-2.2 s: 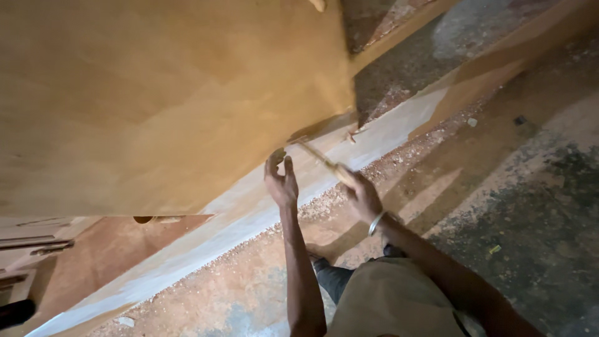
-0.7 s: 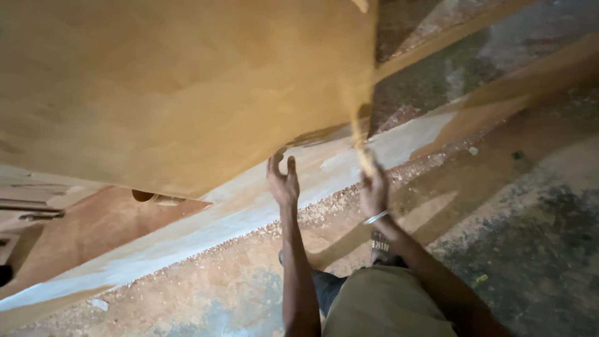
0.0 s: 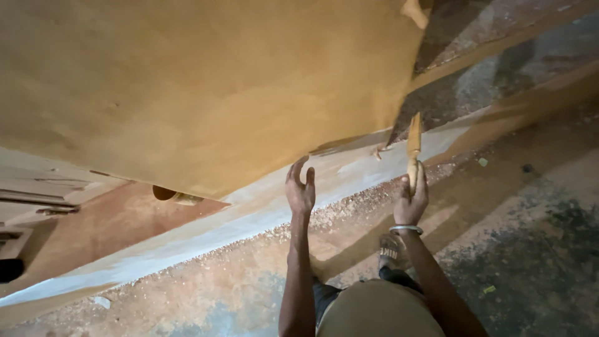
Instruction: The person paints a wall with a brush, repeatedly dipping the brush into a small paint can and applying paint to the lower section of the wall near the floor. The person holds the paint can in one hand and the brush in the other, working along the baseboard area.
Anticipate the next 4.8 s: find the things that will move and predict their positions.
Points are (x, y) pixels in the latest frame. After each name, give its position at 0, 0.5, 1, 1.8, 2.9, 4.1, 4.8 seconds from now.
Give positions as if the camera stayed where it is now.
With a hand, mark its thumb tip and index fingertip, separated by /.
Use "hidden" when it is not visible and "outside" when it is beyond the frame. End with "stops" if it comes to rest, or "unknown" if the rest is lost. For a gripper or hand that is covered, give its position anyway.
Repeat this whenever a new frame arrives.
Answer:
wooden-handled paint brush: (414, 152) (326, 176) (378, 151) (390, 152) (384, 150) (338, 174) (322, 178)
left hand: (311, 169)/(306, 159) (293, 170)/(290, 165) (304, 166)/(300, 160) (272, 177)/(272, 170) (299, 163)/(302, 158) (279, 171)/(281, 165) (265, 172)/(270, 168)
right hand: (405, 178)/(417, 165) (339, 202)/(341, 184) (377, 178)/(385, 160) (383, 178)/(395, 166) (379, 174)/(388, 158) (350, 195)/(353, 176) (339, 200)/(339, 182)

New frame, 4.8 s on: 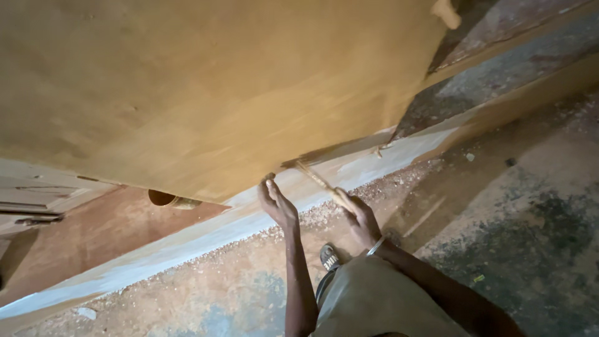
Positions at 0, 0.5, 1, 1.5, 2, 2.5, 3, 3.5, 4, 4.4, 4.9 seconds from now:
wooden-handled paint brush: (325, 185) (396, 155) (288, 203) (335, 184) (318, 184) (254, 219) (350, 181) (282, 199) (328, 182) (350, 167) (367, 163)
left hand: (269, 182)/(273, 177) (268, 185)/(272, 179) (238, 202)/(242, 195) (237, 203)/(242, 195) (234, 206)/(239, 198) (204, 224)/(209, 212) (235, 206)/(242, 194) (224, 217)/(230, 204) (253, 201)/(258, 191) (288, 183)/(292, 173) (329, 166)/(326, 159)
right hand: (343, 207)/(342, 189) (390, 187)/(401, 171) (309, 226)/(305, 207) (331, 203)/(341, 184) (324, 211)/(331, 194) (273, 242)/(271, 222) (344, 209)/(354, 194) (298, 223)/(297, 205) (331, 208)/(339, 190) (362, 189)/(365, 172) (378, 190)/(378, 173)

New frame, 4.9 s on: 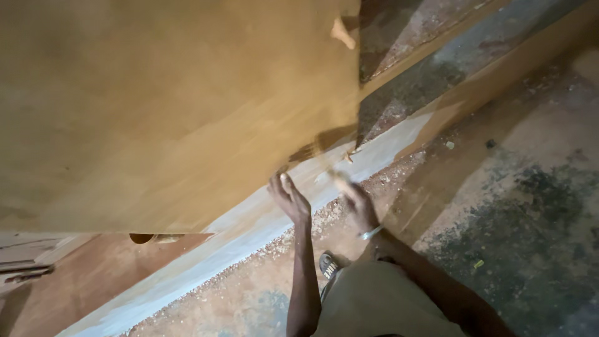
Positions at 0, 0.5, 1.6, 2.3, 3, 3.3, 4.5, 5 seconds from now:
wooden-handled paint brush: (328, 167) (403, 128) (329, 174) (325, 168) (301, 188) (275, 198) (219, 239) (241, 220)
left hand: (285, 176)/(285, 169) (313, 157)/(313, 151) (308, 160)/(306, 153) (296, 159)/(293, 150) (230, 215)/(231, 206) (197, 235)/(202, 224) (148, 265)/(158, 252) (148, 263)/(160, 250)
right hand: (343, 192)/(341, 175) (395, 163)/(406, 145) (347, 196)/(345, 177) (342, 193)/(342, 174) (314, 211)/(311, 191) (289, 224)/(287, 206) (228, 262)/(231, 239) (253, 248)/(254, 231)

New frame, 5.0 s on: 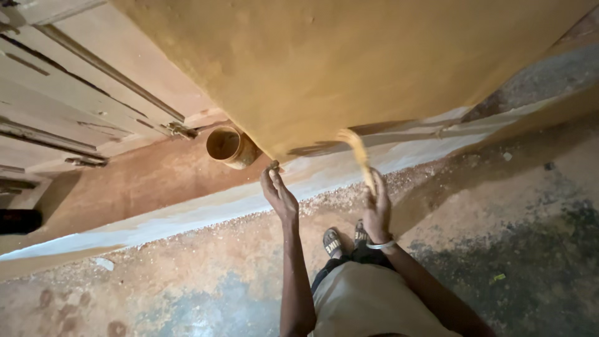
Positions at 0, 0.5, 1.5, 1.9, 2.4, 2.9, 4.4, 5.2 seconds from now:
wooden-handled paint brush: (361, 158) (320, 176) (309, 192) (289, 192) (286, 185) (351, 167) (449, 135) (452, 130)
left hand: (272, 172)/(275, 165) (252, 182)/(255, 173) (245, 174)/(255, 166) (236, 173)/(247, 166) (226, 173)/(240, 165) (242, 174)/(257, 169) (336, 150)/(337, 143) (324, 151)/(325, 144)
right hand: (367, 190)/(372, 173) (328, 202)/(332, 184) (310, 217)/(317, 198) (304, 213)/(305, 199) (300, 204)/(301, 190) (346, 192)/(358, 174) (444, 159)/(454, 146) (448, 158)/(456, 142)

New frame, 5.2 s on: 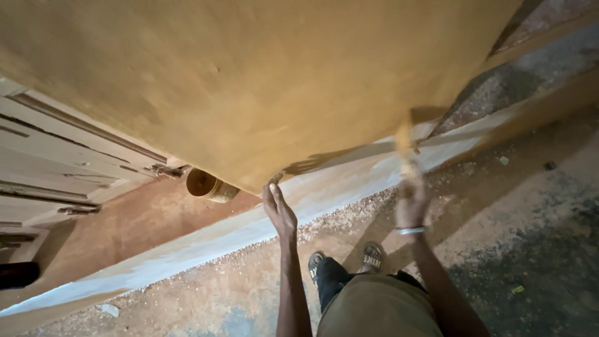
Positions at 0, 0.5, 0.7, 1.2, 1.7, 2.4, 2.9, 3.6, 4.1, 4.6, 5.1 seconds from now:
wooden-handled paint brush: (405, 150) (360, 162) (438, 142) (320, 177) (297, 187) (300, 190) (269, 190) (240, 230) (150, 207) (162, 207) (155, 202)
left hand: (273, 185)/(279, 176) (272, 185)/(278, 176) (275, 183)/(281, 174) (256, 194)/(263, 185) (225, 201)/(234, 192) (183, 208)/(200, 199) (178, 206)/(197, 195) (172, 214)/(192, 203) (166, 197)/(162, 195) (154, 217)/(153, 211) (158, 215)/(158, 210)
right hand: (402, 179)/(412, 162) (375, 193)/(379, 176) (422, 174)/(435, 157) (340, 205)/(340, 187) (308, 212)/(309, 191) (293, 222)/(310, 204) (272, 224)/(284, 205) (249, 260)/(254, 238) (170, 223)/(161, 206) (168, 207)/(171, 207) (171, 207)/(163, 200)

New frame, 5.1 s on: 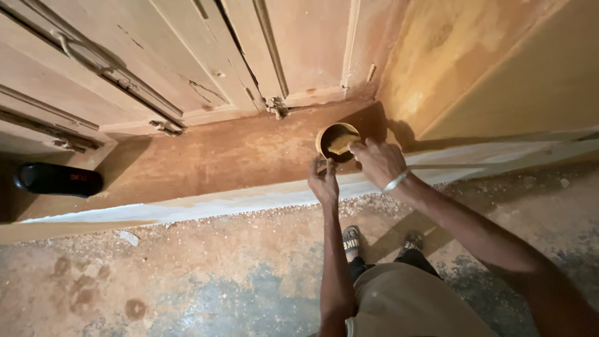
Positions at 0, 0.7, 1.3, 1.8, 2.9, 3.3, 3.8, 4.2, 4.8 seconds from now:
wooden-handled paint brush: (346, 144) (369, 162) (365, 153) (375, 163) (386, 159) (373, 155) (366, 150) (377, 165) (368, 154)
right hand: (368, 154)/(355, 145) (400, 184)/(383, 165) (386, 163)/(381, 159) (402, 176)/(395, 177) (414, 178)/(409, 169) (391, 175)/(393, 159) (392, 175)/(394, 158) (404, 193)/(400, 170) (399, 186)/(384, 160)

